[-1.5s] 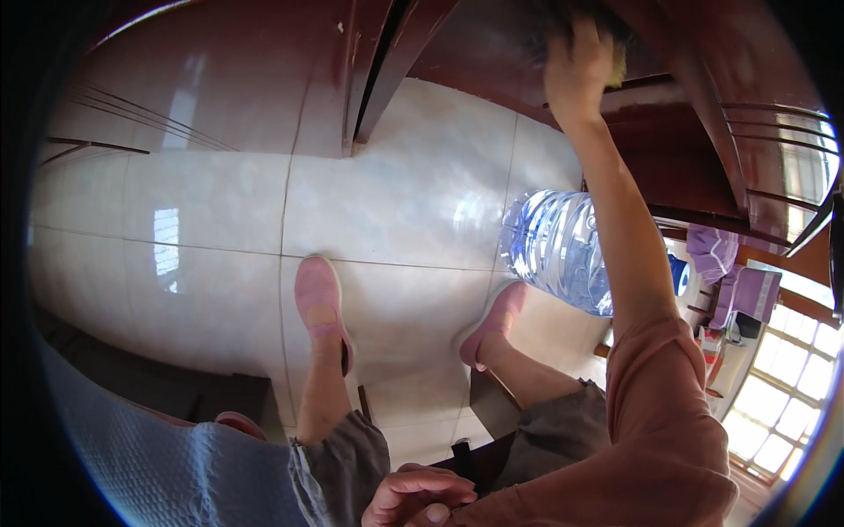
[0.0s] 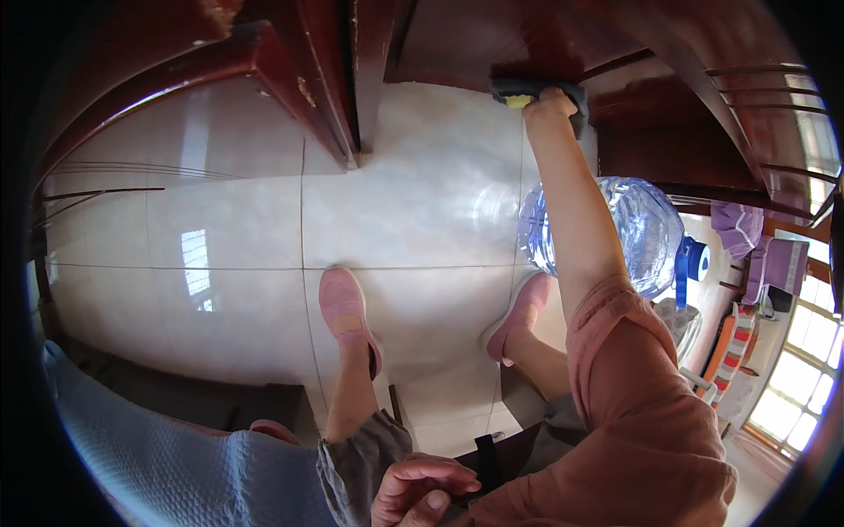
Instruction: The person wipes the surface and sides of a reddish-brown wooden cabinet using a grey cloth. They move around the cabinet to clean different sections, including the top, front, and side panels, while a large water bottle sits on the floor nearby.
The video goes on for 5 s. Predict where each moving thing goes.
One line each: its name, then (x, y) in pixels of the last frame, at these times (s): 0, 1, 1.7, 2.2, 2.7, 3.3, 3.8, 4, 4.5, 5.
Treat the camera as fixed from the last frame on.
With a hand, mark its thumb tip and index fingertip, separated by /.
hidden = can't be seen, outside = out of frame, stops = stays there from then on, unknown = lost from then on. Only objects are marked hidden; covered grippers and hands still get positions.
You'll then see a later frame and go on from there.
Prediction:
grey cleaning cloth: (538, 95) (409, 77) (406, 96) (392, 113) (424, 37) (381, 89) (359, 37) (269, 13) hidden hidden
left hand: (443, 495)/(453, 471) (457, 470)/(458, 443) (472, 452)/(478, 430) (473, 439)/(477, 416) (466, 462)/(472, 436) (460, 428)/(465, 404) (221, 510)/(200, 501) (222, 511)/(202, 500) (240, 519)/(233, 509) (249, 511)/(238, 504)
right hand: (555, 86)/(555, 81) (448, 67)/(446, 60) (410, 76)/(410, 51) (404, 95)/(400, 56) (398, 78)/(397, 46) (406, 85)/(420, 49) (447, 19)/outside outside unknown

